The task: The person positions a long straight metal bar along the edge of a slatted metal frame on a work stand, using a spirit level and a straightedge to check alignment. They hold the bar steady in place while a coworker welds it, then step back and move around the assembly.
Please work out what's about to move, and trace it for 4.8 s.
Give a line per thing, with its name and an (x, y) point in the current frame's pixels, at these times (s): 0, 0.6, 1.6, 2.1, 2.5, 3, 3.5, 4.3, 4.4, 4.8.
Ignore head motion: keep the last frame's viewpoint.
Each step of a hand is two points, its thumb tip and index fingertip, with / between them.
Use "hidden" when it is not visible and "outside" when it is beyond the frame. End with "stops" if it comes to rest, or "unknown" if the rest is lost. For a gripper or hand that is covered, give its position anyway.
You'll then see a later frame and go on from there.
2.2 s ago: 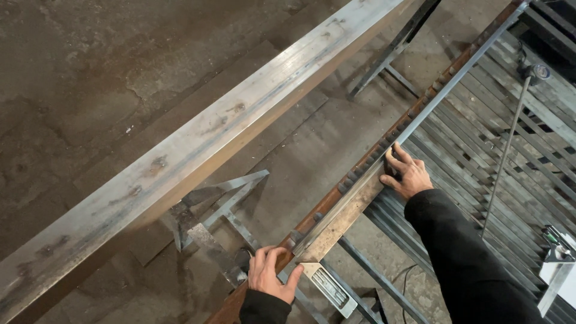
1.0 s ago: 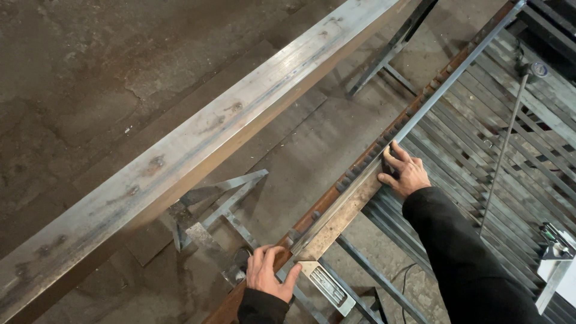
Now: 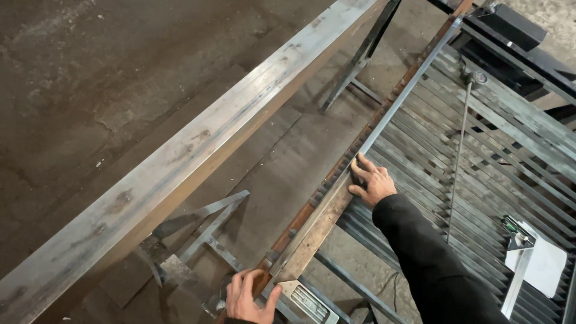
left hand: (279, 287)/(260, 270) (279, 287)/(260, 270) (279, 287)/(260, 269) (278, 284)/(260, 270) (276, 282)/(260, 273) (277, 279)/(263, 274) (277, 277)/(262, 271) stops

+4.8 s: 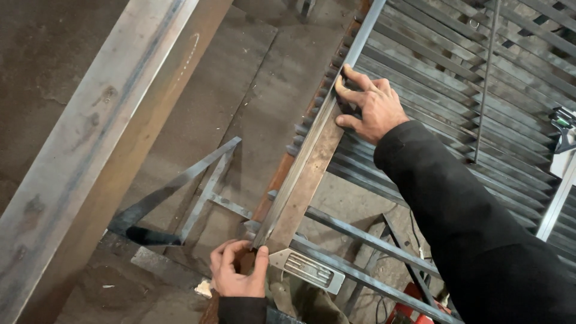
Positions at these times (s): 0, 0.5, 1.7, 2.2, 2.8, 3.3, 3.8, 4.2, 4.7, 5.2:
left hand: (264, 249)/(249, 246) (263, 250)/(249, 246) (264, 248)/(250, 245) (264, 248)/(252, 245) (264, 247)/(251, 244) (263, 246)/(250, 245) (264, 248)/(250, 246) (268, 241)/(243, 221) (309, 150)/(309, 119) (313, 150)/(311, 112)

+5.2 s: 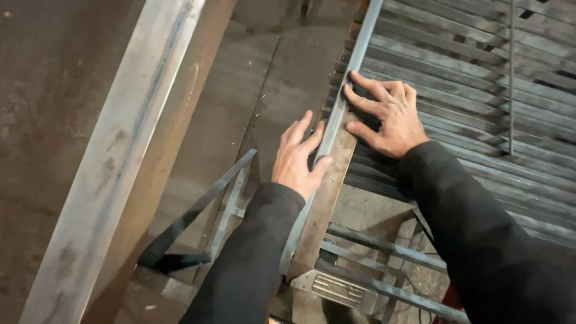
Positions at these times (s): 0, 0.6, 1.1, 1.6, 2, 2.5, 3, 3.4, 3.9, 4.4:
long straight metal bar: (359, 52) (356, 52) (352, 55) (356, 51) (357, 52) (351, 63) (347, 60) (353, 52) stops
left hand: (329, 162)/(322, 124) (327, 156)/(323, 114) (324, 157)/(321, 115) (352, 158)/(321, 108) (350, 157)/(319, 108) (349, 154)/(319, 105) (347, 150)/(315, 103) (349, 152)/(317, 103) stops
right hand: (349, 132)/(345, 92) (345, 126)/(344, 87) (343, 127)/(341, 88) (343, 129)/(349, 80) (344, 129)/(352, 80) (395, 316)/(409, 293) (360, 315)/(395, 294) (355, 308)/(387, 278) (358, 300)/(376, 275) (358, 299)/(376, 273)

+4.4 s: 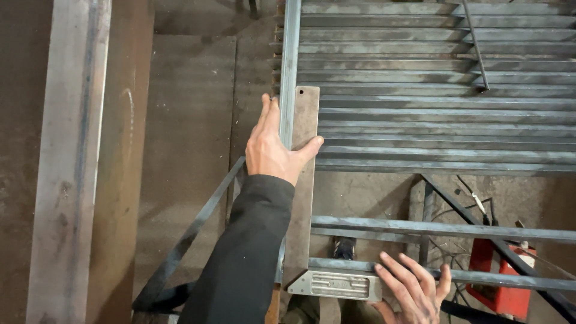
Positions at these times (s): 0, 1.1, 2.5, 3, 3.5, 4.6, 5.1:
long straight metal bar: (292, 34) (294, 19) outside outside outside outside outside
metal try square: (301, 209) (301, 211) (301, 196) (303, 191) (303, 194) (306, 185) (303, 186)
left hand: (318, 142)/(273, 99) (318, 140)/(272, 94) (313, 152)/(275, 110) (316, 152)/(278, 111) (316, 154)/(279, 114) (318, 150)/(282, 111) (315, 147)/(279, 110)
right hand: (368, 298)/(381, 266) (376, 288)/(386, 258) (396, 218)/(400, 198) unknown

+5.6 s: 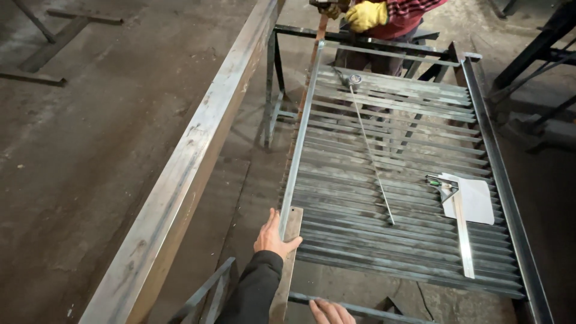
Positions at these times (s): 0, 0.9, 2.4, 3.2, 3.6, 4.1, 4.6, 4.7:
right hand: (320, 314)/(314, 300) (304, 250)/(295, 227) stops

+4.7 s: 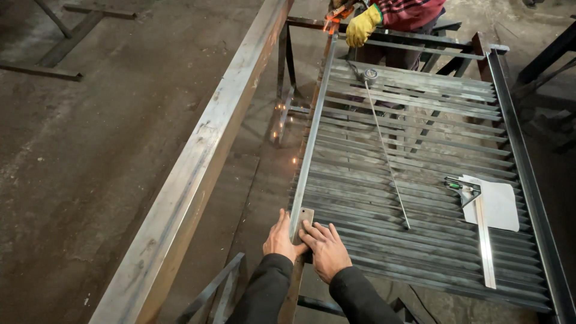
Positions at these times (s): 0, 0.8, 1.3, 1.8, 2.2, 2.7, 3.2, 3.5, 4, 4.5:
metal try square: (297, 277) (296, 276) (296, 276) (296, 275) (296, 275) (296, 275) (295, 276) (295, 275) (292, 281) (292, 292)
right hand: (316, 252)/(301, 232) (316, 252)/(301, 231) (317, 251)/(302, 230) (315, 251)/(302, 230) (316, 251)/(302, 231) (316, 251)/(302, 230) (314, 251)/(301, 230) (316, 251)/(302, 230) (319, 294)/(314, 258) outside

